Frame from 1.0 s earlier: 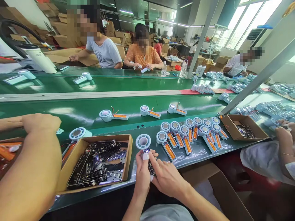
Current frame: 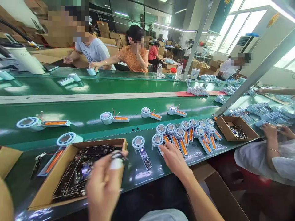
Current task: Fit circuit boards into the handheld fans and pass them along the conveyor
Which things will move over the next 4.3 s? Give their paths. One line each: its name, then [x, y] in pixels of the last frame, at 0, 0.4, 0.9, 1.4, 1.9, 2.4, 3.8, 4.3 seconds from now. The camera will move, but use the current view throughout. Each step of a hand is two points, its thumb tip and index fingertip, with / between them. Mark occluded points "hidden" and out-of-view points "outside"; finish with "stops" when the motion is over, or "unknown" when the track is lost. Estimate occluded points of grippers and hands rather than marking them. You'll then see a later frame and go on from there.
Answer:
light blue handheld fan: [159, 144] [159, 153] [157, 157] stops
black circuit board: [118, 158] [149, 166] [147, 166] [146, 165] [144, 166] [152, 169] [151, 169] [147, 170]
left hand: [118, 158]/[116, 153] [153, 164]/[151, 160] [151, 167]/[152, 164] [155, 162]/[153, 167] [151, 165]/[151, 171] [149, 172]/[152, 172] [151, 168]/[156, 170] [145, 174]/[149, 168]
right hand: [166, 150]/[160, 148] [162, 156]/[155, 155] [156, 162]/[148, 163] [158, 166]/[150, 156] [157, 163]/[152, 166] [157, 162]/[155, 167] [158, 164]/[151, 164] [169, 163]/[164, 159]

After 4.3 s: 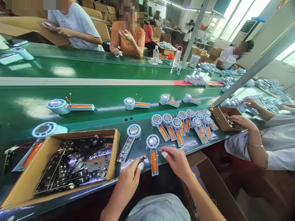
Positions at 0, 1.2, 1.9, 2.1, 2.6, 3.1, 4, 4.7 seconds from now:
black circuit board: [142, 160] [142, 156] [139, 164] [138, 164] [138, 165] [143, 161] stops
left hand: [140, 164]/[145, 158] [144, 157]/[145, 160] [143, 162]/[146, 155] [143, 161]/[147, 155] [143, 163]/[147, 157] [141, 162]/[145, 154] [139, 162]/[144, 152] [142, 164]/[148, 156]
right hand: [165, 153]/[160, 150] [150, 157]/[143, 159] [151, 153]/[147, 156] [151, 152]/[148, 155] [151, 154]/[147, 155] [155, 157]/[148, 152] [149, 154]/[146, 154] [153, 155]/[149, 157]

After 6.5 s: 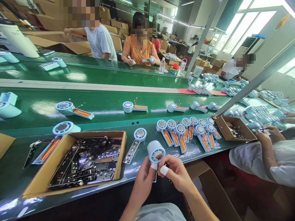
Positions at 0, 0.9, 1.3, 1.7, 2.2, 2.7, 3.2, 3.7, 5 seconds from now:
light blue handheld fan: [136, 143] [136, 143] [136, 143] [136, 143] [136, 143] [136, 143] [136, 143] [136, 143] [171, 96]
light blue handheld fan: [155, 158] [150, 154] [151, 160] [155, 156] [151, 157] [149, 157] [152, 153] [149, 150] [177, 95]
black circuit board: [168, 170] [159, 164] [153, 175] [161, 174] [160, 172] [154, 168] [153, 172] [149, 163] hidden
left hand: [157, 161]/[158, 156] [153, 161]/[149, 153] [149, 160]/[157, 160] [157, 166]/[155, 156] [151, 162]/[152, 162] [147, 162]/[149, 153] [149, 162]/[149, 153] [148, 155]/[152, 154] [143, 158]/[146, 154]
right hand: [161, 167]/[161, 167] [163, 165]/[162, 168] [150, 174]/[157, 191] [158, 160]/[161, 182] [156, 176]/[156, 168] [159, 179]/[157, 161] [156, 176]/[157, 155] [151, 173]/[150, 151] [175, 105]/[177, 103]

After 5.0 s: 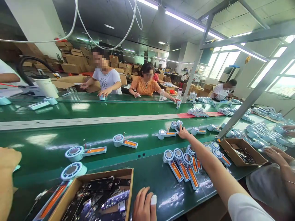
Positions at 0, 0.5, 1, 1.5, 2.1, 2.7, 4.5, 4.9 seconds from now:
light blue handheld fan: [175, 126] [184, 130] stops
light blue handheld fan: [180, 126] [189, 129] stops
light blue handheld fan: [166, 134] [156, 130] [141, 138] [167, 171] [172, 178] stops
light blue handheld fan: [124, 142] [124, 142] [133, 144] [157, 182] [157, 184] [159, 190] [157, 200] [157, 200]
black circuit board: hidden hidden hidden hidden [129, 205] [154, 199] [144, 212] [147, 214]
left hand: [151, 200]/[153, 195] [149, 200]/[153, 196] [156, 206]/[162, 200] [99, 189]/[107, 182] [129, 208]/[127, 201] [160, 195]/[161, 191] [144, 218]/[148, 210] [150, 210]/[153, 202]
right hand: [178, 132]/[179, 128] [151, 137]/[152, 134] [131, 148]/[135, 143] [159, 191]/[161, 178] [161, 187]/[158, 190] [165, 188]/[157, 184] [159, 203]/[150, 206] [160, 204]/[153, 204]

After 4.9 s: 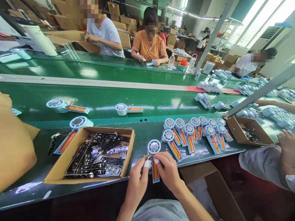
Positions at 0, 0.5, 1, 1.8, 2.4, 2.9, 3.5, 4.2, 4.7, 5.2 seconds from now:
left hand: [148, 161]/[152, 157] [152, 159]/[151, 161] [150, 158]/[151, 163] [147, 162]/[150, 169] [147, 163]/[150, 169] [148, 164]/[151, 161] [148, 162]/[152, 163] [147, 167]/[148, 161] [144, 168]/[147, 164] unknown
right hand: [158, 159]/[151, 158] [156, 159]/[150, 158] [154, 159]/[149, 160] [153, 158]/[151, 162] [153, 159]/[148, 159] [161, 155]/[156, 154] [155, 161]/[148, 161] [155, 159]/[153, 164] [152, 161]/[149, 160] [152, 164]/[149, 164]

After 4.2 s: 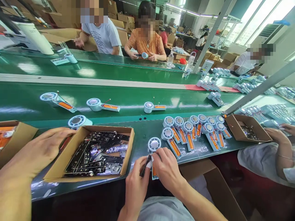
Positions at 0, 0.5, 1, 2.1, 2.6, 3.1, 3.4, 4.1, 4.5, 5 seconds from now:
black circuit board: [146, 165] [146, 161] hidden [145, 162] [142, 165] [143, 167] [143, 169] [139, 169] [157, 176] [169, 171]
right hand: [154, 157]/[153, 162] [151, 159]/[149, 158] [152, 161]/[149, 162] [155, 156]/[149, 155] [154, 162]/[147, 164] [156, 159]/[151, 161] [155, 159]/[150, 161] [153, 157]/[146, 159] [154, 160]/[152, 158] [160, 164]/[161, 158]

